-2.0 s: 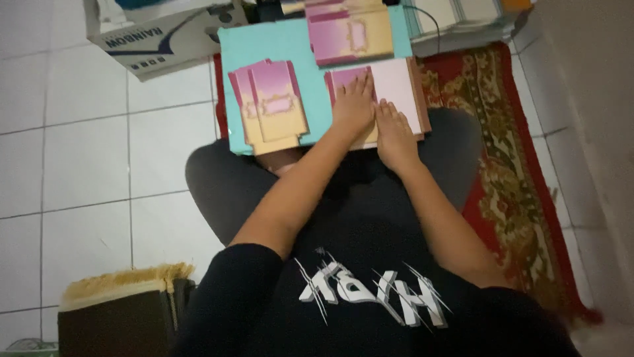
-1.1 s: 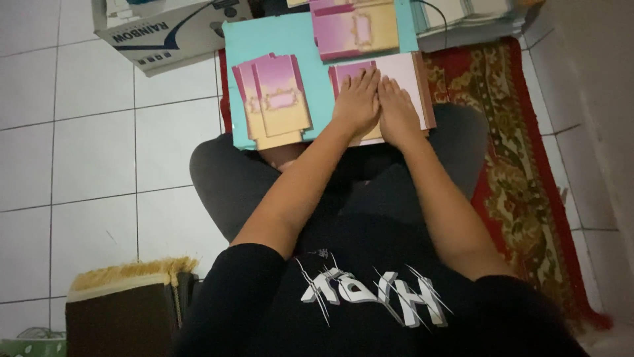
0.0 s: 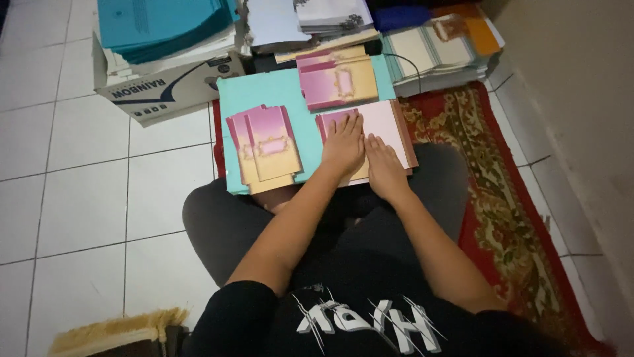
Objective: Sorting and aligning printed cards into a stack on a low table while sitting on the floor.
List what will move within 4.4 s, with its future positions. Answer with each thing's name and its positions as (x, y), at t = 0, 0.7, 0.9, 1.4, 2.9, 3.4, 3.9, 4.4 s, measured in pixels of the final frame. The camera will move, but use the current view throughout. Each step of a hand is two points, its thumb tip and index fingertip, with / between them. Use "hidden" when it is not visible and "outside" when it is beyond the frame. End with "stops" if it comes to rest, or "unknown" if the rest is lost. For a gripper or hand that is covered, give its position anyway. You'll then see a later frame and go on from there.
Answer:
right hand: (374, 163)/(366, 139) (366, 143)/(361, 123) (363, 141)/(360, 120) (364, 142)/(359, 120) (370, 150)/(364, 132) (370, 149)/(363, 129) (366, 139)/(363, 122) (360, 135)/(357, 114)

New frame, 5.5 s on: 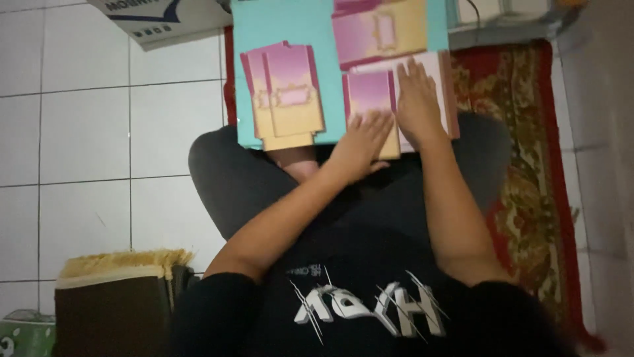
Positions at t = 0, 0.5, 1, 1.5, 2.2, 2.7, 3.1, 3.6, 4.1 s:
pink and yellow folding card: (371, 115) (278, 104) (277, 95) (281, 100) (274, 99) (270, 101) (278, 95) stops
pink and yellow folding card: hidden (401, 100) (401, 100) (401, 100) (401, 100) (401, 100) (403, 96) (393, 92) (380, 103)
thick stack of folded pink and yellow cards: (380, 30) (380, 30) (381, 30) (384, 7) (378, 12) (383, 14) (387, 22) stops
left hand: (386, 166)/(393, 119) (288, 133)/(302, 106) (301, 133)/(298, 104) (311, 146)/(299, 104) (258, 92)/(243, 91) (267, 95)/(236, 81) (377, 124)/(378, 93) (404, 106)/(401, 92) (397, 100)/(397, 76)
right hand: (409, 95)/(401, 63) (384, 66)/(387, 44) (395, 33)/(436, 12) outside (283, 87)/(299, 60) (408, 39)/(405, 28) (430, 100)/(457, 79) (411, 107)/(401, 85) (406, 102)/(402, 77)

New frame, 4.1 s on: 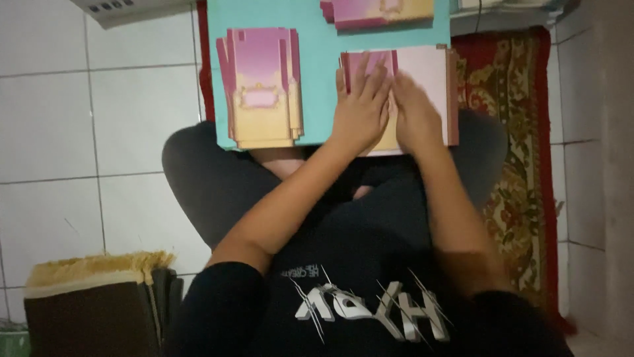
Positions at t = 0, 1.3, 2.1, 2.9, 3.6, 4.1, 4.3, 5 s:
pink and yellow folding card: (371, 101) (372, 100) (373, 98) (268, 74) (262, 85) stops
pink and yellow folding card: hidden hidden hidden (401, 97) (402, 93) (371, 100) stops
left hand: (390, 99)/(391, 72) (395, 84)/(393, 52) (400, 84)/(401, 52) (286, 123)/(298, 95) (385, 104)/(391, 84) (378, 91)/(384, 67) (386, 102)/(386, 75) (384, 97)/(393, 64)
right hand: (400, 101)/(396, 73) (405, 109)/(402, 75) (408, 124)/(404, 92) (409, 103)/(426, 74) (434, 119)/(443, 90) (396, 132)/(385, 107) (400, 118)/(389, 90) (397, 101)/(397, 68)

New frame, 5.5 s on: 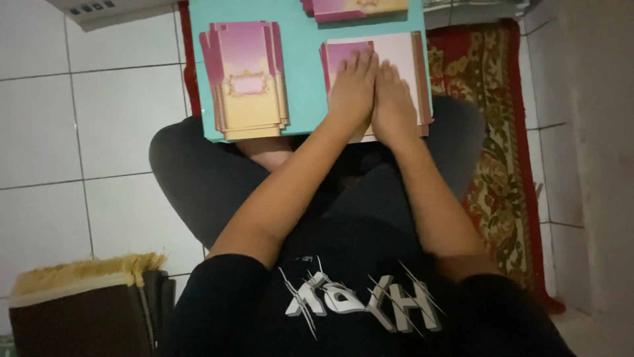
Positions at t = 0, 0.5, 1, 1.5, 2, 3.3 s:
pink and yellow folding card: (353, 89) (352, 90) (355, 91) (291, 77) (253, 76) (253, 76)
pink and yellow folding card: hidden hidden hidden (376, 85) (375, 83) (348, 87)
left hand: (369, 82)/(375, 54) (363, 77)/(371, 41) (374, 96)/(382, 71) (294, 124)/(314, 101) (360, 110)/(363, 86) (359, 79)/(363, 54)
right hand: (373, 91)/(378, 61) (387, 103)/(380, 74) (382, 106)/(382, 80) (377, 103)/(384, 79) (407, 99)/(439, 83) (382, 111)/(366, 79)

